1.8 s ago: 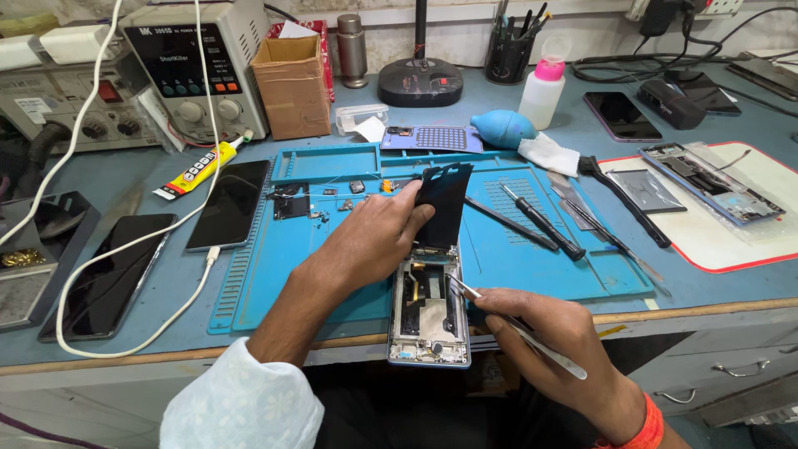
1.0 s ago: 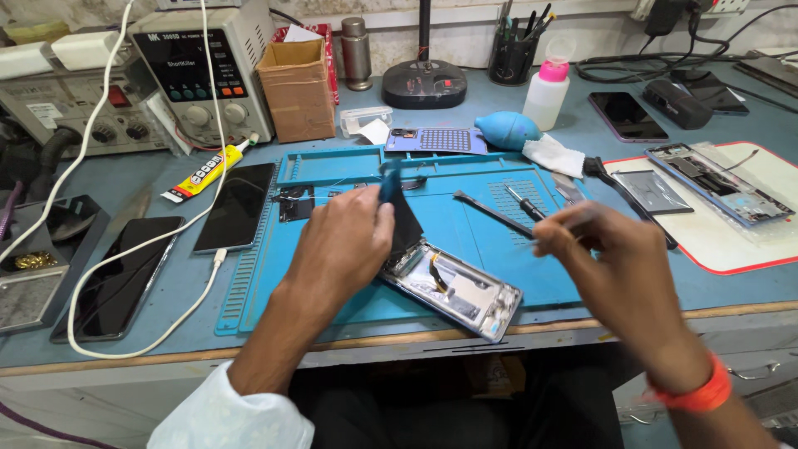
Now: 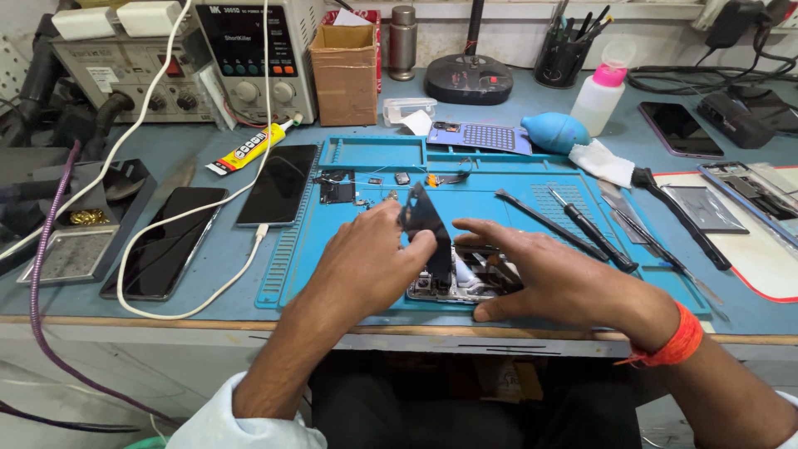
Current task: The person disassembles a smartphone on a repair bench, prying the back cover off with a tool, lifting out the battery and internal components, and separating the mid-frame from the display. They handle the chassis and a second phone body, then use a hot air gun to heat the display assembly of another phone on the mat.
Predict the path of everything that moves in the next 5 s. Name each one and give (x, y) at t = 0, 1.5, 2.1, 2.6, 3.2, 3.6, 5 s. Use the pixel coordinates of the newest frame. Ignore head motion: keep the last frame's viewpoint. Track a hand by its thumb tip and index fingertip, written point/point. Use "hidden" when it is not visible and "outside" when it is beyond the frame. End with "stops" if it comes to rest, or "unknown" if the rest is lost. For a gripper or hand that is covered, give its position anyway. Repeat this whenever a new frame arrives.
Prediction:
open smartphone chassis: (459, 277) (479, 276) (477, 277) (478, 277) (493, 264) stops
phone motherboard with black film flap: (428, 264) (447, 272) (447, 273) (449, 272) (460, 264) stops
left hand: (421, 233)/(400, 235) (433, 321)/(424, 227) (432, 323)/(423, 237) (435, 321)/(428, 237) (448, 314)/(429, 216) (447, 316)/(434, 221) (445, 313)/(437, 222)
right hand: (472, 321)/(448, 218) (479, 247)/(481, 212) (487, 253)/(485, 220) (494, 259)/(488, 227) (510, 257)/(509, 221) (517, 258)/(519, 221) (515, 260)/(521, 227)

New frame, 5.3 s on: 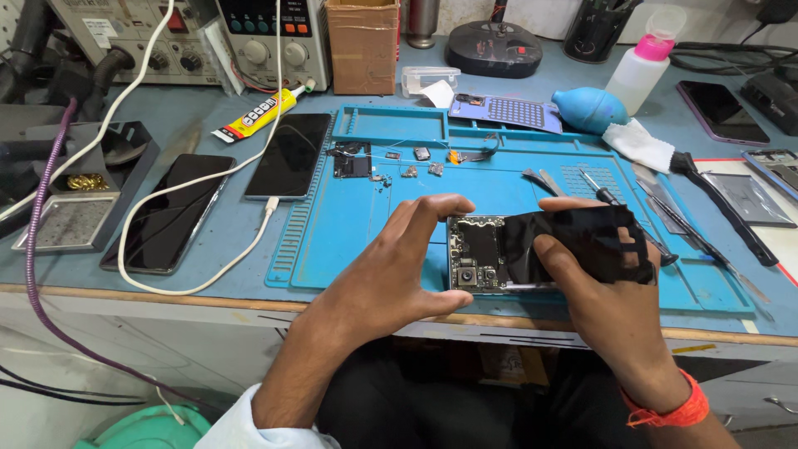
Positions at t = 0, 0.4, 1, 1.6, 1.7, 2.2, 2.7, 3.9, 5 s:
open smartphone chassis: (521, 254) (515, 261) (517, 264) (515, 268) (512, 269) (506, 262) (513, 262) stops
left hand: (466, 304)/(465, 204) (465, 305)/(465, 208) (471, 302)/(470, 208) (471, 307)/(479, 212) (477, 302)/(479, 211) (475, 294)/(467, 210) (463, 310)/(452, 211) (461, 309)/(448, 231) (460, 307)/(449, 232)
right hand: (540, 242)/(543, 211) (537, 241)/(535, 197) (544, 229)/(541, 209) (528, 230)/(519, 201) (524, 231)/(517, 202) (494, 292)/(497, 175) (501, 289)/(492, 187) (514, 289)/(507, 199) (517, 290)/(502, 206)

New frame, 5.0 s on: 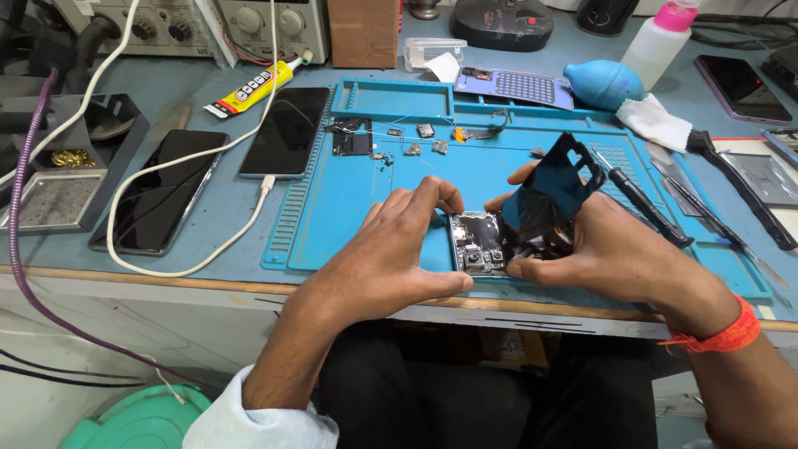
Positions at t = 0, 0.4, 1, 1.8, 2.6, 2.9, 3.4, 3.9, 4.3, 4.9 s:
open smartphone chassis: (520, 246) (518, 245) (521, 245) (522, 246) (522, 244) (522, 245) (524, 243) (532, 227) (588, 169) (540, 184)
phone motherboard with black film flap: (483, 241) (482, 242) (480, 241) (482, 242) (484, 240) (484, 241) (485, 240) (496, 220) (650, 115) (591, 142)
left hand: (464, 290)/(453, 213) (464, 291)/(452, 215) (464, 288)/(453, 211) (465, 288)/(452, 218) (466, 287)/(453, 218) (464, 287)/(452, 219) (466, 286)/(451, 216) (483, 291)/(460, 174) (520, 264)/(471, 142) (587, 203)/(522, 80)
right hand: (523, 273)/(509, 186) (506, 269)/(524, 191) (514, 274)/(519, 191) (501, 271)/(504, 188) (514, 270)/(517, 185) (512, 269)/(520, 191) (509, 268)/(518, 188) (528, 253)/(557, 173) (650, 144)/(628, 92) (580, 162)/(587, 113)

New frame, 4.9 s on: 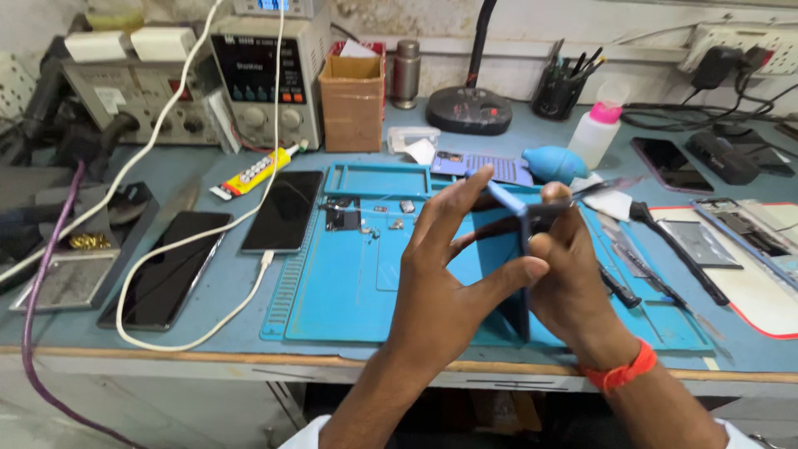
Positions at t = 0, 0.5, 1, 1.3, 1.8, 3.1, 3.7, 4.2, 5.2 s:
open smartphone chassis: (505, 256) (494, 260) (482, 258) (488, 256) (512, 279) stops
phone motherboard with black film flap: (542, 221) (503, 258) (474, 232) (480, 234) (471, 278) stops
left hand: (541, 274)/(482, 174) (497, 309)/(449, 188) (468, 274)/(452, 182) (481, 275)/(454, 184) (457, 323)/(451, 234) (445, 320)/(454, 239) stops
right hand: (536, 236)/(541, 194) (496, 308)/(553, 235) (474, 278)/(534, 215) (487, 272)/(534, 209) (475, 314)/(506, 255) (483, 318)/(518, 262) (479, 318)/(515, 259) (482, 319)/(520, 257) (484, 317)/(522, 254)

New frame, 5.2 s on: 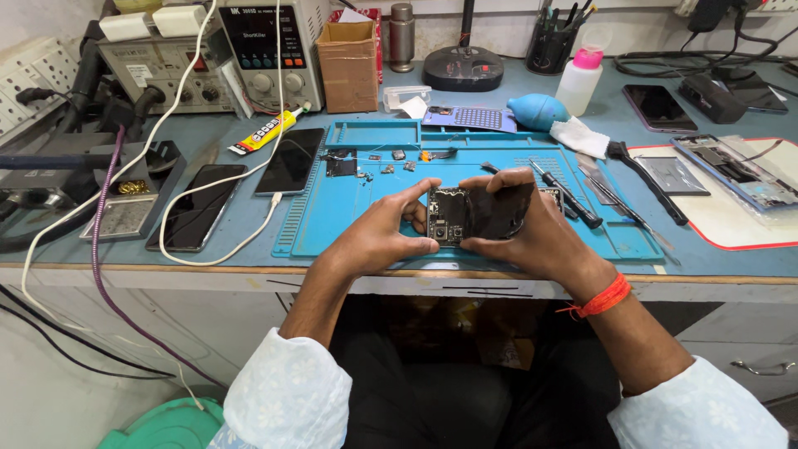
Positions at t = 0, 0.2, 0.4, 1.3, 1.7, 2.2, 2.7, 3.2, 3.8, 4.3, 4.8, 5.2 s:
phone motherboard with black film flap: (454, 215) (454, 215) (453, 214) (454, 215) (454, 215) (452, 214) (443, 208) (431, 210) (458, 217) (461, 218) (465, 217) (470, 216)
left hand: (433, 252)/(438, 180) (435, 252)/(438, 179) (434, 253)/(436, 176) (437, 254)/(435, 174) (435, 254)/(436, 174) (435, 254)/(436, 173) (437, 256)/(436, 176) (438, 254)/(432, 237) (437, 257)/(437, 187) (439, 257)/(442, 187) stops
right hand: (466, 246)/(496, 186) (466, 245)/(497, 186) (465, 243)/(499, 185) (466, 244)/(498, 186) (464, 242)/(498, 183) (464, 244)/(494, 187) (445, 234)/(474, 168) (439, 231)/(464, 163) (474, 242)/(498, 171) (476, 241)/(506, 176) (485, 239)/(510, 176) (490, 238)/(517, 175)

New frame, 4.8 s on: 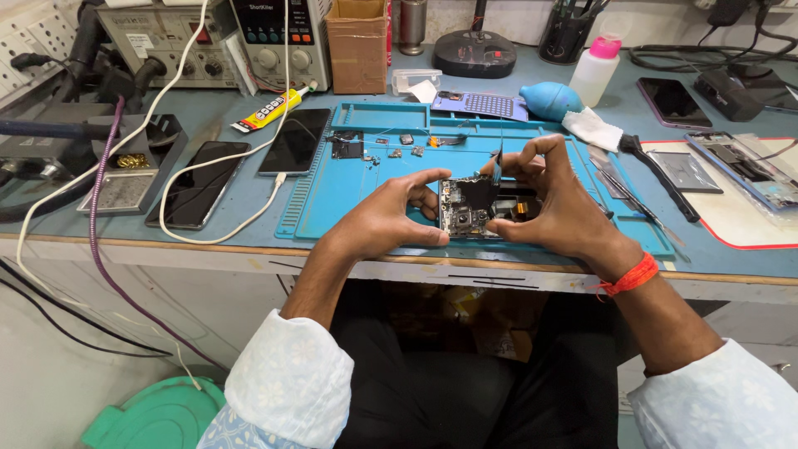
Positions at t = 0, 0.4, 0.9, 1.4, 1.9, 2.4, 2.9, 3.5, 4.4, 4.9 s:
open smartphone chassis: (506, 210) (505, 210) (505, 213) (479, 210) (480, 212) (470, 213) stops
phone motherboard with black film flap: (473, 206) (478, 204) (508, 198) (537, 133) (542, 126) (521, 133) (547, 119) (509, 136) (494, 137) (494, 141)
left hand: (443, 247)/(448, 174) (444, 246)/(451, 175) (444, 247)/(448, 177) (428, 246)/(429, 188) (426, 243)/(427, 188) (434, 217)/(420, 170) (436, 206)/(427, 156) (462, 149)/(463, 125) (505, 161)/(448, 87) (493, 159)/(437, 86)
right hand: (492, 229)/(521, 166) (497, 228)/(528, 165) (522, 213)/(561, 134) (580, 137)/(523, 146) (589, 133)/(525, 142) (566, 136)/(515, 148) (600, 123)/(540, 135) (559, 137)/(501, 151) (541, 145)/(490, 156) (541, 148)/(483, 157)

